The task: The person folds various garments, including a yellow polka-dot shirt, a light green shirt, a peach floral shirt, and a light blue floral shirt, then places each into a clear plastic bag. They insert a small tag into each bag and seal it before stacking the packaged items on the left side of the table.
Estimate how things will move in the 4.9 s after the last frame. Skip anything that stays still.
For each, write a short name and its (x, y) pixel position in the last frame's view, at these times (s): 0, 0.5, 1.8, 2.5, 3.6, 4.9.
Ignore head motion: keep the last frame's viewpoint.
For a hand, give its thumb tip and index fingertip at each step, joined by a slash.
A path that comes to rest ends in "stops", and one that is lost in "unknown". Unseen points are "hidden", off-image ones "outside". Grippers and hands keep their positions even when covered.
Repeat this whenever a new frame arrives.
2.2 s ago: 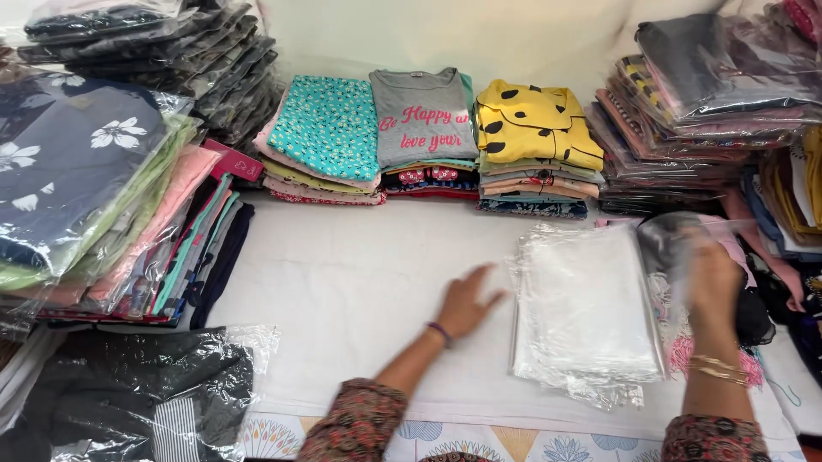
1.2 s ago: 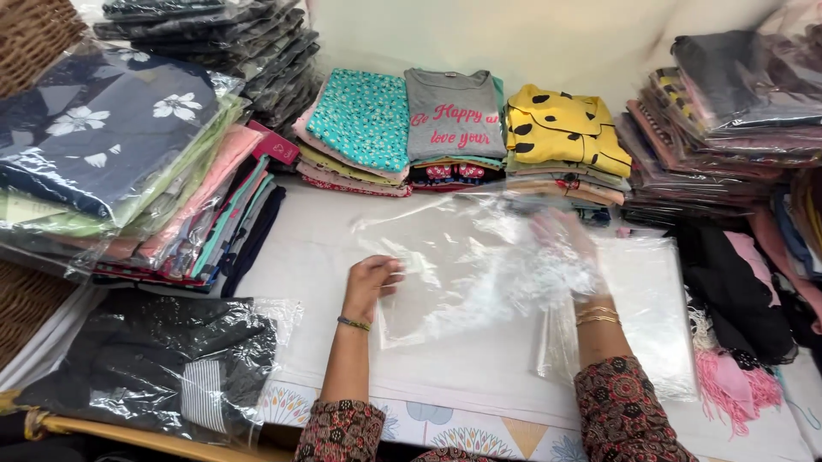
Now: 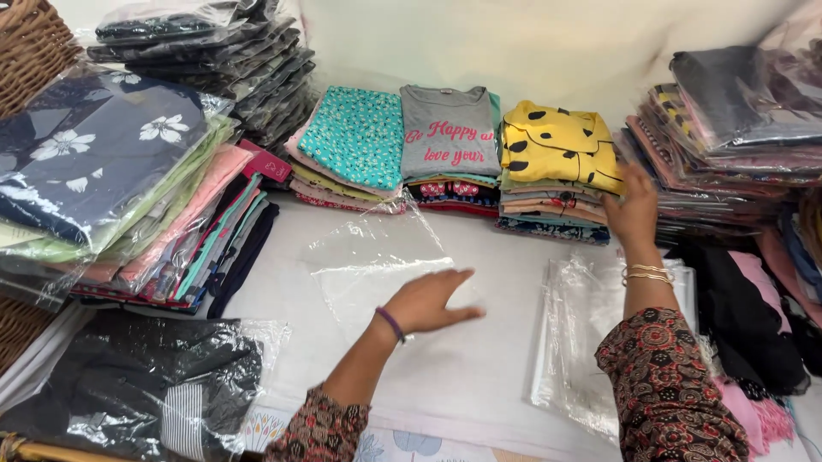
clear plastic bag: (383, 269) (383, 269) (383, 269) (383, 269) (392, 279) (410, 279)
yellow polka-dot shirt: (559, 148) (557, 147) (587, 183) (440, 296) (518, 364) (435, 285)
left hand: (483, 315)/(470, 269) (544, 326)/(542, 292) (526, 170)/(521, 149) (426, 310)/(400, 274) (425, 316)/(426, 317) (494, 343)/(501, 304)
right hand: (602, 193)/(620, 165) (611, 187)/(608, 165) (628, 170)/(630, 151) (459, 284)/(460, 260) (521, 375)/(507, 364) (448, 316)/(445, 288)

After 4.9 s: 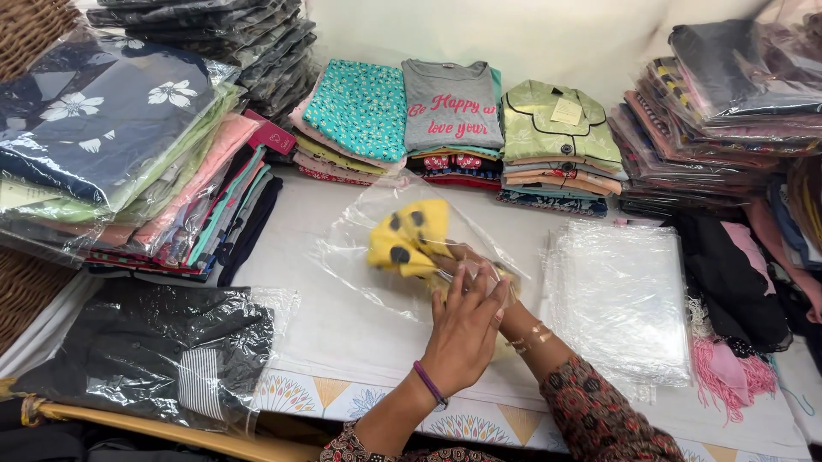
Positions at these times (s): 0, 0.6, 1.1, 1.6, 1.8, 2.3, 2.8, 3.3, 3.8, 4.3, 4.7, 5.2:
clear plastic bag: (417, 250) (437, 283) (436, 270) (431, 268) (426, 269) (427, 257) (430, 256) (432, 252) (433, 259) (429, 256) (435, 268) (437, 269)
yellow polka-dot shirt: (437, 263) (434, 281) (427, 268) (417, 263) (415, 264) (417, 253) (418, 251) (418, 250) (421, 254) stops
small cream paper tag: hidden (512, 338) (489, 327) (489, 327) (489, 327) (489, 327) (481, 320) (495, 269) (506, 317) hidden hidden hidden
left hand: (498, 315)/(505, 278) (354, 233)/(332, 223) (353, 227)/(356, 223) (404, 230)/(386, 203) (412, 234)/(395, 202) (435, 270)/(429, 230) (456, 319)/(470, 304) (453, 330)/(456, 320) (460, 335)/(464, 298) (464, 311)/(460, 297) (442, 384)/(458, 342) (425, 368)/(437, 352)
right hand: (449, 293)/(446, 266) (455, 304)/(442, 277) (437, 320)/(423, 312) (453, 293)/(436, 277) (453, 291)/(462, 252) (475, 334)/(460, 309) (504, 330)/(491, 319) (512, 281)/(506, 284) (523, 315)/(509, 309) (485, 322)/(464, 307) (537, 273)/(511, 260) (527, 276)/(520, 270)

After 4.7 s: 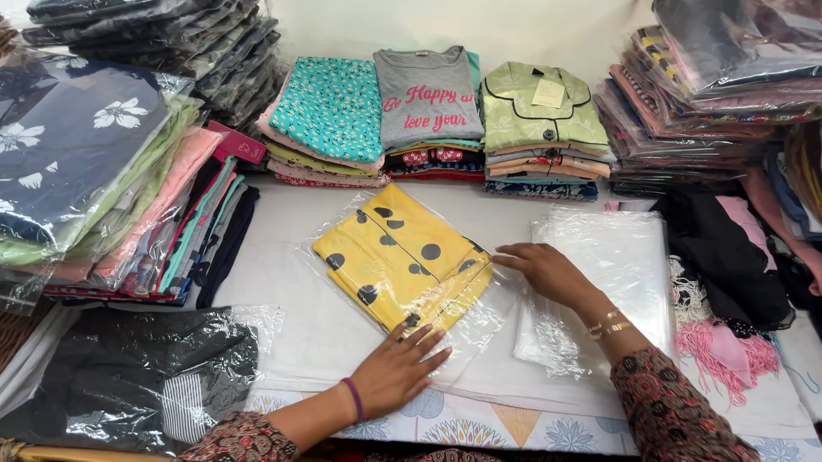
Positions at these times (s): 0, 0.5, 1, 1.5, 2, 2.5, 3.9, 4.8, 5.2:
clear plastic bag: (414, 276) (414, 277) (406, 270) (405, 266) (410, 263) (413, 247) (446, 260) (73, 110) (46, 163)
yellow polka-dot shirt: (402, 262) (401, 263) (402, 262) (405, 264) (411, 263) (409, 244) (447, 257) (73, 103) (48, 161)
small cream paper tag: hidden hidden hidden hidden hidden hidden (414, 198) outside (78, 67)
left hand: (434, 390)/(446, 347) (415, 375)/(427, 358) (443, 378)/(427, 351) (408, 349)/(404, 326) (428, 352)/(452, 337) (422, 271)/(436, 256) (373, 227)/(387, 229) outside outside
right hand: (525, 266)/(497, 256) (514, 270)/(507, 264) (505, 262)/(505, 266) (501, 258)/(508, 266) (502, 257)/(511, 253) (507, 279)/(503, 260) (483, 173)/(478, 181) (218, 8)/(219, 24) (179, 73)/(184, 93)

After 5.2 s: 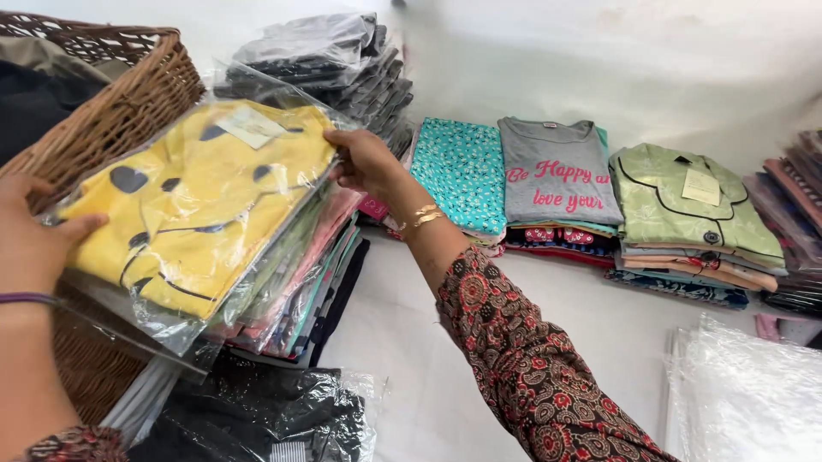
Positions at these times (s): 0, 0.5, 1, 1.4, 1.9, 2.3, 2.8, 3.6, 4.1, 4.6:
clear plastic bag: (199, 205) (178, 198) (234, 180) stops
yellow polka-dot shirt: (199, 203) (178, 198) (232, 181) stops
clear plastic bag: hidden hidden hidden (766, 432) outside outside (665, 441) (596, 375) (528, 385) (528, 385)
light green shirt: (691, 203) (691, 203) (691, 203) (691, 203) (691, 203) (691, 203) (691, 203) (691, 203) (691, 203) (718, 203)
small cream paper tag: (250, 126) (227, 124) (262, 140) stops
left hand: (97, 217)/(49, 206) (243, 164)/(214, 132) (366, 236)/(361, 171) (682, 436)/(665, 368) (682, 422)/(692, 383) (688, 388)/(674, 349) (569, 359)/(563, 325) (525, 351)/(507, 361) (526, 376)/(520, 335) (678, 260)/(672, 217)
right hand: (327, 131)/(327, 149) (351, 148)/(360, 183) (686, 292)/(694, 279) (748, 379)/(749, 354) outside outside (691, 318)/(674, 315) (663, 316)/(652, 296) (709, 355)/(712, 320) (774, 232)/(773, 217)

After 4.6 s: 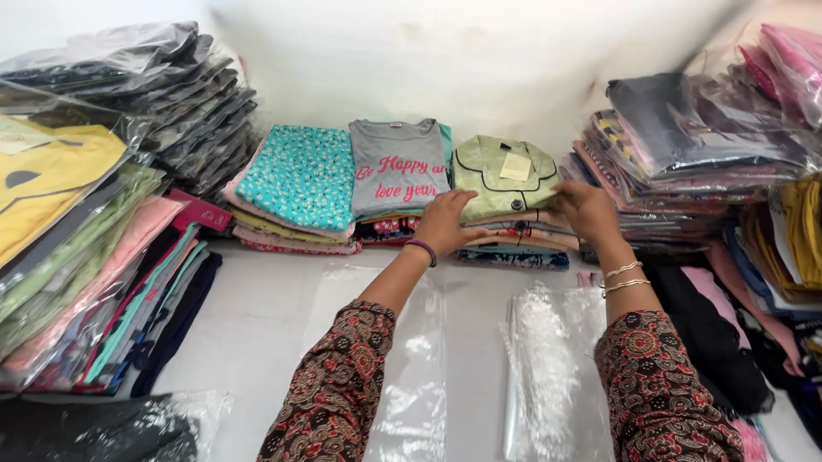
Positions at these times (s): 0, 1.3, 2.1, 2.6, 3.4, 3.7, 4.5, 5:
clear plastic bag: (392, 359) (392, 359) (392, 359) (392, 359) (393, 353) (352, 262) (342, 355) (301, 336)
light green shirt: (507, 177) (504, 211) (396, 336) (431, 328) (509, 378) (551, 331) (443, 345) (403, 437)
small cream paper tag: (515, 167) hidden (426, 445) (432, 442) (471, 448) (500, 426) (472, 431) hidden
left hand: (484, 229)/(473, 192) (459, 209)/(457, 183) (390, 358)/(378, 322) (381, 397)/(381, 373) (377, 373)/(377, 366) (329, 356)/(328, 325) (283, 359)/(307, 337) (355, 371)/(362, 351)
right hand: (559, 199)/(558, 186) (539, 201)/(532, 187) (417, 325)/(415, 315) (446, 326)/(439, 319) (552, 403)/(540, 372) (577, 373)/(572, 352) (478, 356)/(468, 336) (460, 431)/(441, 413)

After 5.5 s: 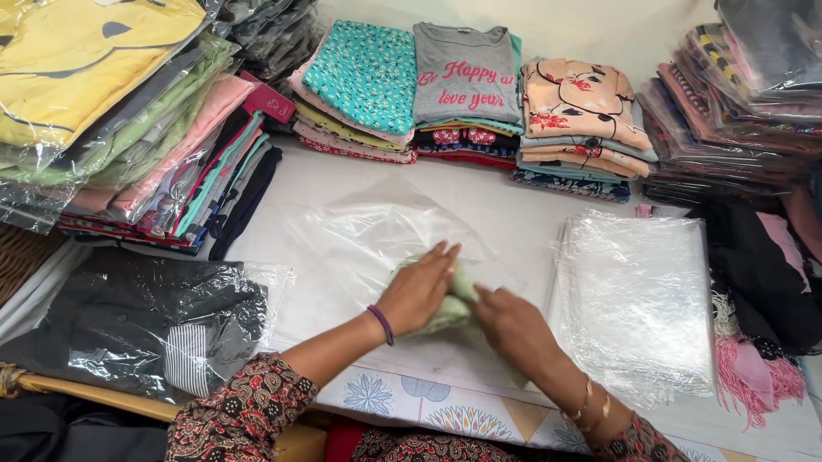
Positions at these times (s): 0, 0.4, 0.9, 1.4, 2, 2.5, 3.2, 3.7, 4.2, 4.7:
clear plastic bag: (405, 257) (400, 251) (427, 268) (426, 269) (422, 264) (413, 255) (406, 262) (421, 257) (414, 254) (415, 250)
light green shirt: (443, 295) (420, 247) (421, 264) (416, 257) (409, 254) (401, 242) (394, 246) (411, 246) stops
small cream paper tag: hidden hidden hidden hidden (469, 312) (469, 312) (469, 312) (487, 305) (492, 298) (495, 297)
left hand: (448, 270)/(455, 245) (481, 281)/(492, 248) (392, 221)/(378, 191) (352, 224)/(337, 212) (363, 240)/(344, 201) (375, 253)/(355, 204) (407, 275)/(396, 223) (432, 315)/(436, 269) (425, 326)/(435, 272) (426, 328)/(436, 271)
right hand: (484, 322)/(470, 304) (446, 285)/(447, 259) (461, 243)/(459, 220) (404, 308)/(393, 266) (447, 281)/(444, 253) (399, 265)/(391, 232) (474, 300)/(467, 275) (506, 317)/(498, 300) (513, 279)/(500, 264) (508, 306)/(509, 262)

